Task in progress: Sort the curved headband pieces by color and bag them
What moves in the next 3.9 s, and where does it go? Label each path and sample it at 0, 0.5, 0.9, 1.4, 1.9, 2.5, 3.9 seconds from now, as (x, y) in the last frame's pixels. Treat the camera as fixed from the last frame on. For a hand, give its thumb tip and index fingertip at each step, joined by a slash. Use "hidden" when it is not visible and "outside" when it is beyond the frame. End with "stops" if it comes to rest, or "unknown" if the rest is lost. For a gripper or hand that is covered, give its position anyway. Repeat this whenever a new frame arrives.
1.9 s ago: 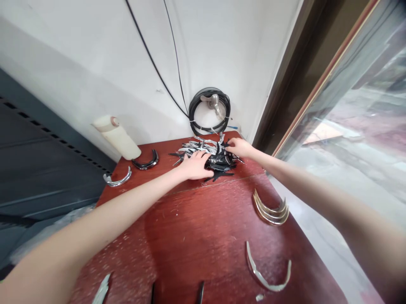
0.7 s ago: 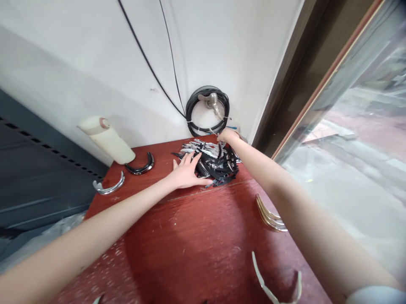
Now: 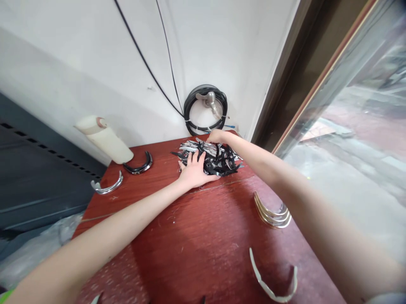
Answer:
pile of black and silver strips: (213, 158) (216, 157) (221, 154) (224, 153) (222, 157) (213, 161) (210, 166)
left hand: (219, 177)/(205, 152) (219, 174)/(206, 151) (227, 171)/(211, 149) (233, 169)/(215, 149) (209, 168)/(200, 149) (156, 202)/(156, 186) (119, 181)/(118, 175)
right hand: (208, 144)/(211, 144) (230, 151)/(236, 151) (235, 151)/(240, 149) (238, 151)/(242, 151) (243, 156)/(243, 154) (209, 185)/(204, 179) (217, 173)/(219, 175)

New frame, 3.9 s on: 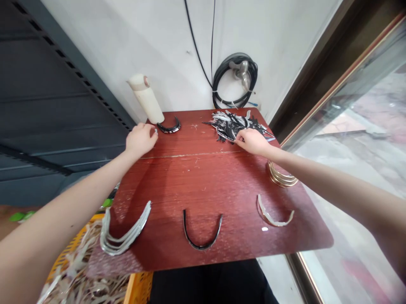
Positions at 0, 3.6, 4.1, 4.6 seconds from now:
left hand: (157, 133)/(154, 129) (189, 238)/(196, 230) (189, 238)/(195, 231) (195, 243)/(199, 237)

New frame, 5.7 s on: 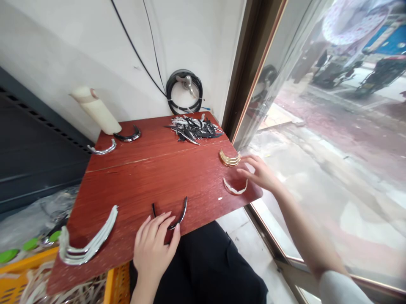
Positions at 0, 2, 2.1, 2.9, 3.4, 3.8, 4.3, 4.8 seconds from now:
black curved headband piece: (171, 227) (171, 227) (171, 227) (158, 221) (175, 223) stops
left hand: (175, 226)/(173, 219) (153, 247)/(149, 235) (151, 251)/(146, 240) (160, 223)/(161, 222) (174, 223)/(176, 219) outside/(240, 286) outside outside
right hand: (238, 172)/(236, 166) (225, 175)/(222, 167) (225, 181)/(222, 172) (210, 223)/(206, 208) (242, 270)/(247, 246) (260, 243)/(251, 229) outside/(171, 299) unknown

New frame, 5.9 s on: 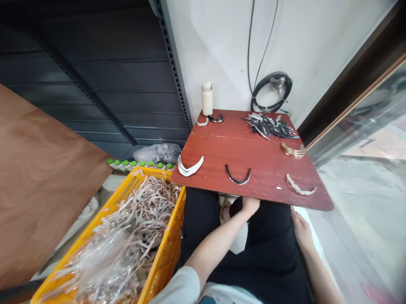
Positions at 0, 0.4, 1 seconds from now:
left hand: (258, 193)/(263, 189) (184, 220)/(189, 216) (138, 229)/(125, 227)
right hand: (291, 210)/(286, 216) (223, 227)/(223, 229) (152, 211)/(156, 204)

